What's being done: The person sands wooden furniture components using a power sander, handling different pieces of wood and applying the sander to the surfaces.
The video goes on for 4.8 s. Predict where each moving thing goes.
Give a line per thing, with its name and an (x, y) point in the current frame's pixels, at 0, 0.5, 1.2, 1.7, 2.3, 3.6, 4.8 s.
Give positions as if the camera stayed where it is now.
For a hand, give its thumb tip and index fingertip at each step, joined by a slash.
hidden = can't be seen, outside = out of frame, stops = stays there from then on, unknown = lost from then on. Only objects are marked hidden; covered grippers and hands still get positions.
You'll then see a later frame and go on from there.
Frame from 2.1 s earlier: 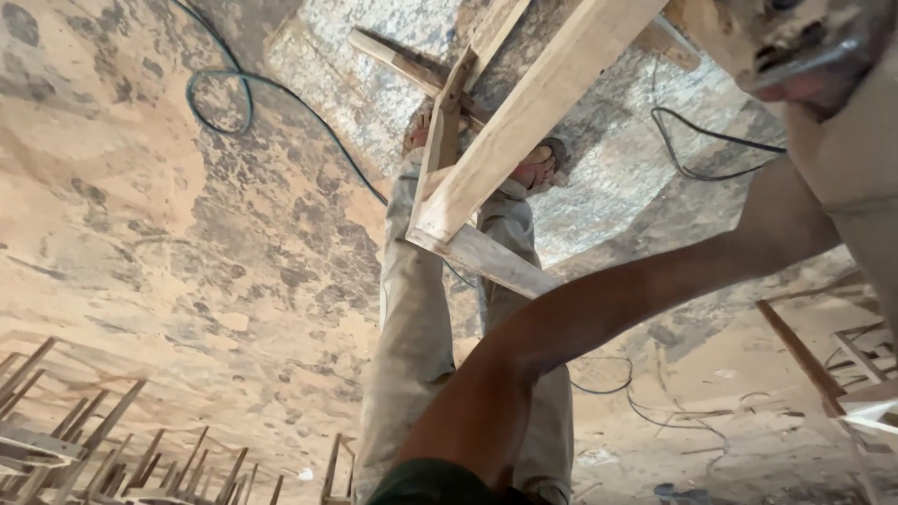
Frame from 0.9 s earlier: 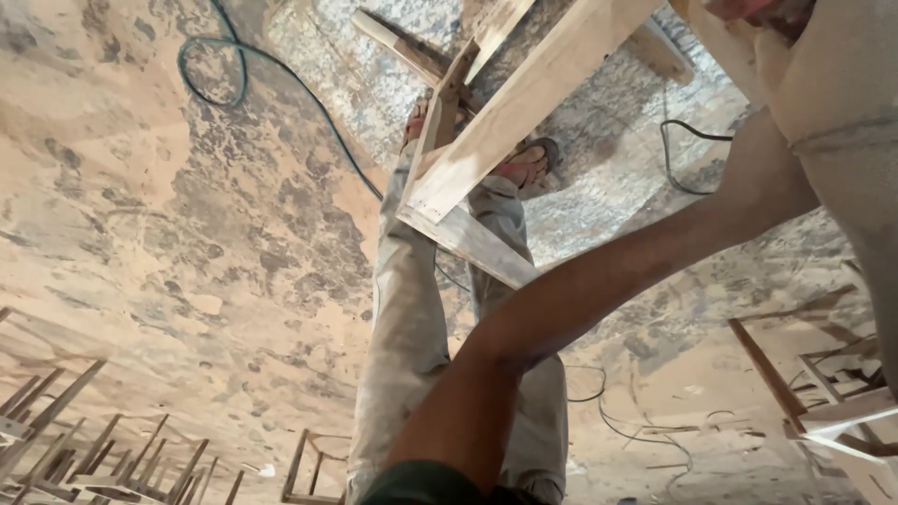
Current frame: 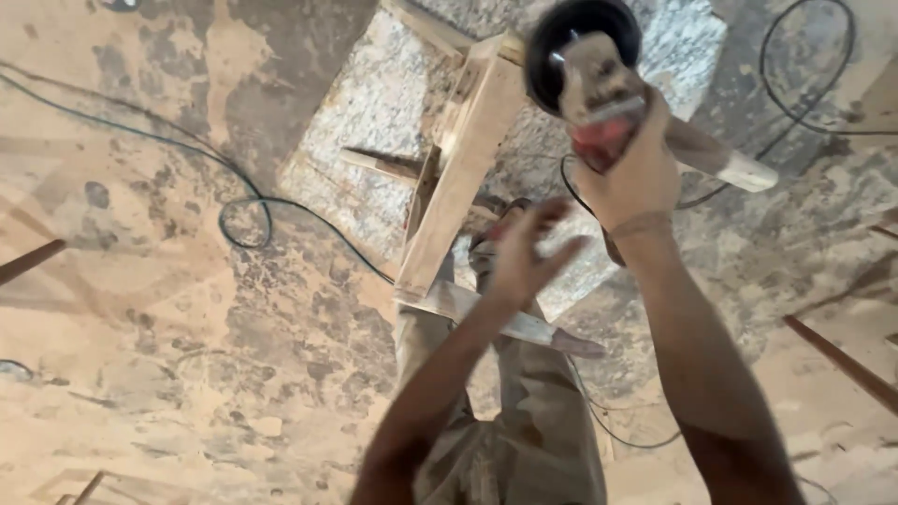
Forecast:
red and black disc sander: (603, 112) (814, 353) (787, 366) (735, 320) (558, 317) (383, 387) (410, 378)
wooden chair frame: (470, 154) (531, 129) (510, 146) (496, 158) (557, 228) stops
left hand: (576, 238)/(552, 197) (502, 233)/(477, 190) unknown
right hand: (583, 154)/(653, 89) (765, 361)/(835, 358) (749, 389)/(802, 378) (698, 349)/(732, 326) (556, 355)/(566, 288) (398, 418)/(395, 367) (421, 412)/(420, 351)

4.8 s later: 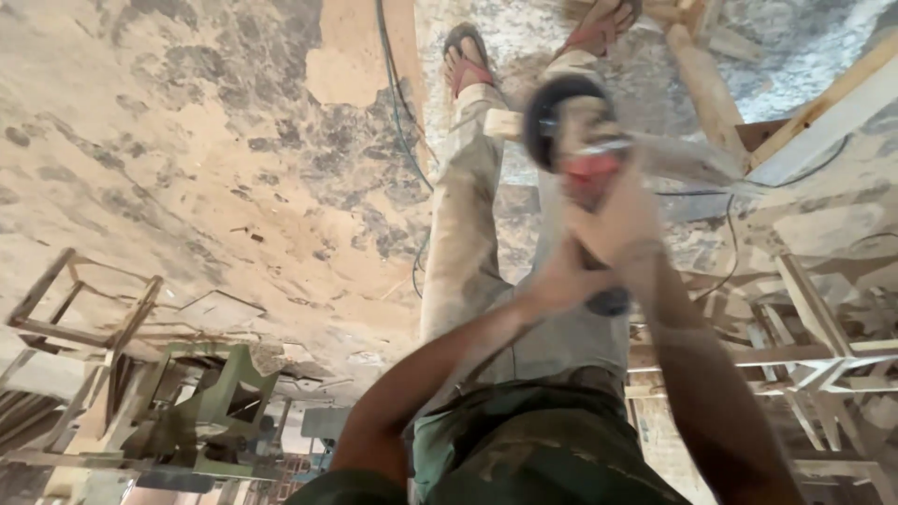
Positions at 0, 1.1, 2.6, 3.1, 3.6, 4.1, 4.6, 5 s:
red and black disc sander: (589, 161) (877, 150) (681, 138) (799, 14) (685, 113) outside outside outside
wooden chair frame: (730, 119) (730, 119) (722, 81) (732, 94) (695, 91) (743, 73) (744, 89) (741, 94)
left hand: (627, 274)/(618, 233) (539, 170)/(526, 158) (514, 90)/(517, 91) (486, 104)/(496, 110) (489, 102)/(496, 109) (482, 105)/(486, 106) stops
right hand: (570, 206)/(643, 142) (855, 208)/outside (694, 178)/(714, 85) (803, 66)/outside (708, 142)/(726, 68) (889, 8)/outside outside outside

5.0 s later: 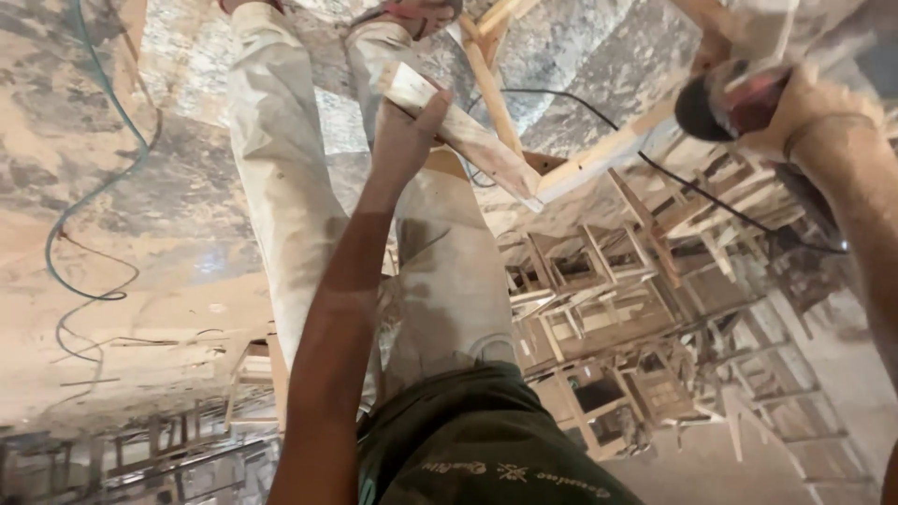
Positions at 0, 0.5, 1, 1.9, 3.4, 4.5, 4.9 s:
red and black disc sander: (744, 104) (588, 162) (637, 368) (539, 327) (470, 78) (354, 105) (395, 91)
wooden chair frame: (575, 161) (542, 147) (669, 148) (690, 33) (336, 84) (266, 71) (293, 34)
left hand: (444, 94)/(441, 95) (443, 96)/(436, 100) (515, 152)/(533, 107) outside (85, 0)/outside outside (99, 16)/outside
right hand: (736, 148)/(798, 81) (599, 190)/(627, 153) (623, 366)/(643, 360) (521, 330)/(536, 326) (483, 167)/(525, 6) (353, 141)/(370, 90) (395, 87)/(423, 70)

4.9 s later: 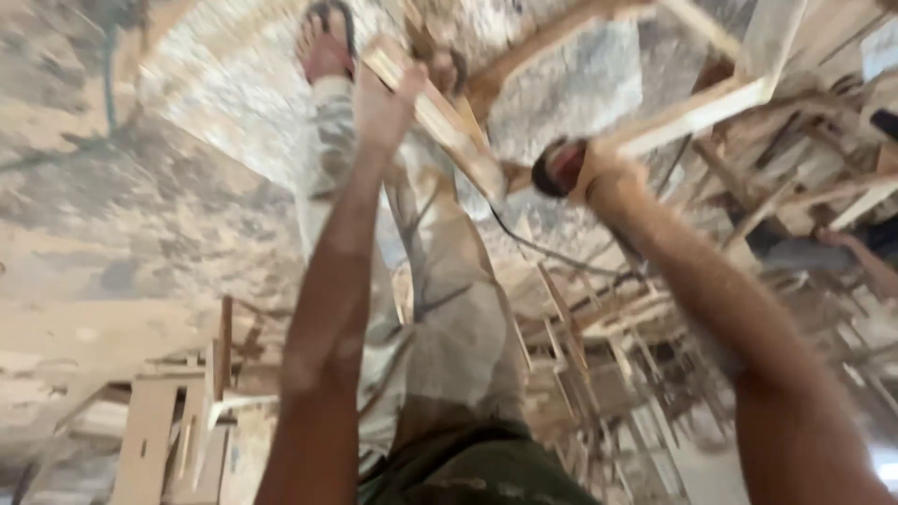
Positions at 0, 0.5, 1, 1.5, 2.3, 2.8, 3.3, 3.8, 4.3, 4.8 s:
red and black disc sander: (565, 167) (775, 83) (761, 107) (594, 163) (793, 71) (673, 335) (572, 359) (594, 339) (738, 298) (703, 44)
wooden chair frame: (547, 119) (600, 140) (613, 155) (636, 130) (635, 135) (627, 152) (744, 119) (709, 104) (688, 93) (611, 55)
left hand: (414, 66)/(385, 42) (436, 52)/(416, 39) (472, 57)/(456, 49) (473, 49)/(461, 44) (467, 45)/(452, 36) (538, 152)/(558, 129) (735, 78)/(745, 69) (738, 33)/outside (596, 97)/(643, 58) (409, 1)/outside
right hand: (574, 166)/(587, 158) (769, 131)/(796, 74) (735, 147)/(755, 101) (600, 194)/(617, 146) (796, 121)/(858, 51) (655, 342)/(676, 333) (559, 357)/(565, 348) (584, 344)/(590, 339) (702, 313)/(726, 310) (715, 80)/(761, 10)

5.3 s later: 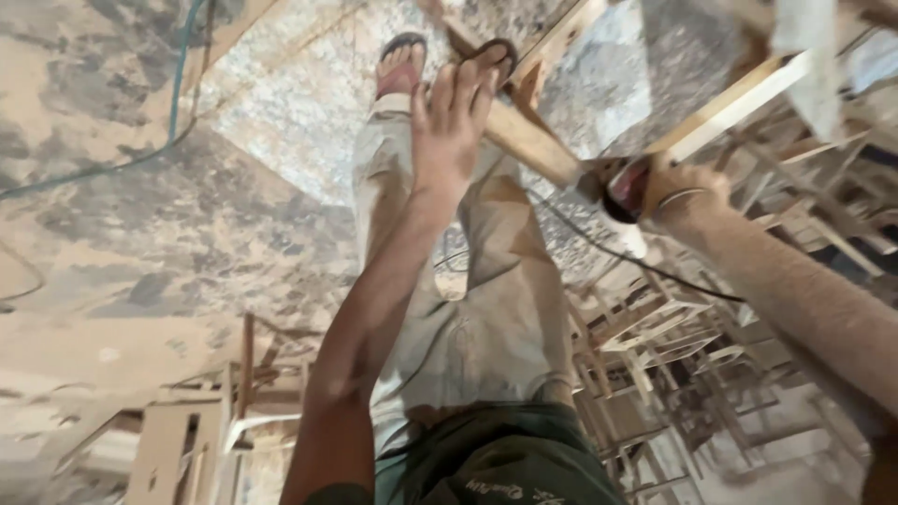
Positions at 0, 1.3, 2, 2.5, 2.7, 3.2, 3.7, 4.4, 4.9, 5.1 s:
red and black disc sander: (629, 187) (691, 137) (810, 82) (728, 379) (669, 397) (618, 368) (652, 368) (650, 82) (527, 10) outside
wooden chair frame: (617, 140) (636, 163) (669, 152) (686, 181) (718, 180) (663, 145) (632, 122) (458, 51) (397, 63) (424, 38)
left hand: (457, 112)/(486, 62) (489, 105)/(500, 75) (486, 114)/(506, 62) (585, 179)/(603, 154) (609, 171)/(638, 139) (643, 63)/(665, 39) (564, 83)/(584, 56) (266, 121)/(269, 86) (246, 129)/(246, 128) (244, 132)/(257, 137)
right hand: (644, 203)/(673, 157) (721, 174)/(720, 143) (786, 157)/(809, 130) (698, 396)/(719, 391) (649, 406)/(663, 399) (604, 376)/(610, 370) (629, 381)/(642, 368) (635, 131)/(667, 94) (549, 78)/outside (590, 45)/outside

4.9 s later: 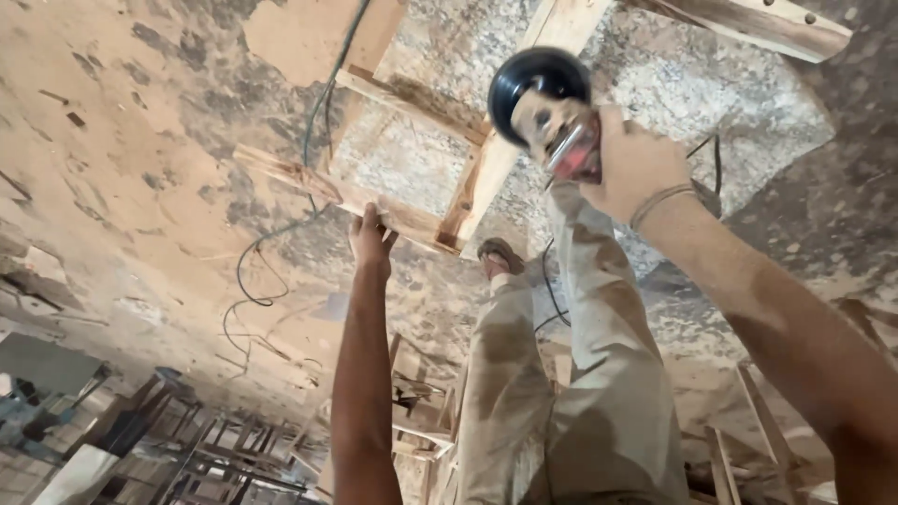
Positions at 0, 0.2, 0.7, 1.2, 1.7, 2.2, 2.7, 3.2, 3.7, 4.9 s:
red and black disc sander: (564, 133) (629, 113) (638, 271) (588, 263) (465, 213) (500, 207) (492, 209) (513, 199) (494, 229) (665, 64)
wooden chair frame: (491, 154) (517, 133) (529, 190) (505, 194) (433, 216) (464, 179) (462, 174) (449, 181) (467, 187) (498, 208)
left hand: (372, 209)/(375, 206) (372, 209)/(383, 212) (346, 160)/(367, 142) (391, 193)/(398, 179) (365, 179)/(371, 183) (401, 167)/(402, 163) (404, 170)/(410, 174) (386, 181)/(389, 177) (394, 187)/(396, 184) (401, 200)/(406, 202)
right hand: (587, 185)/(609, 112) (624, 158)/(679, 95) (616, 307)/(663, 281) (576, 306)/(625, 248) (479, 254)/(475, 180) (504, 238)/(510, 187) (498, 237)/(501, 181) (510, 230)/(521, 192) (503, 261)/(508, 200) (681, 99)/(658, 70)

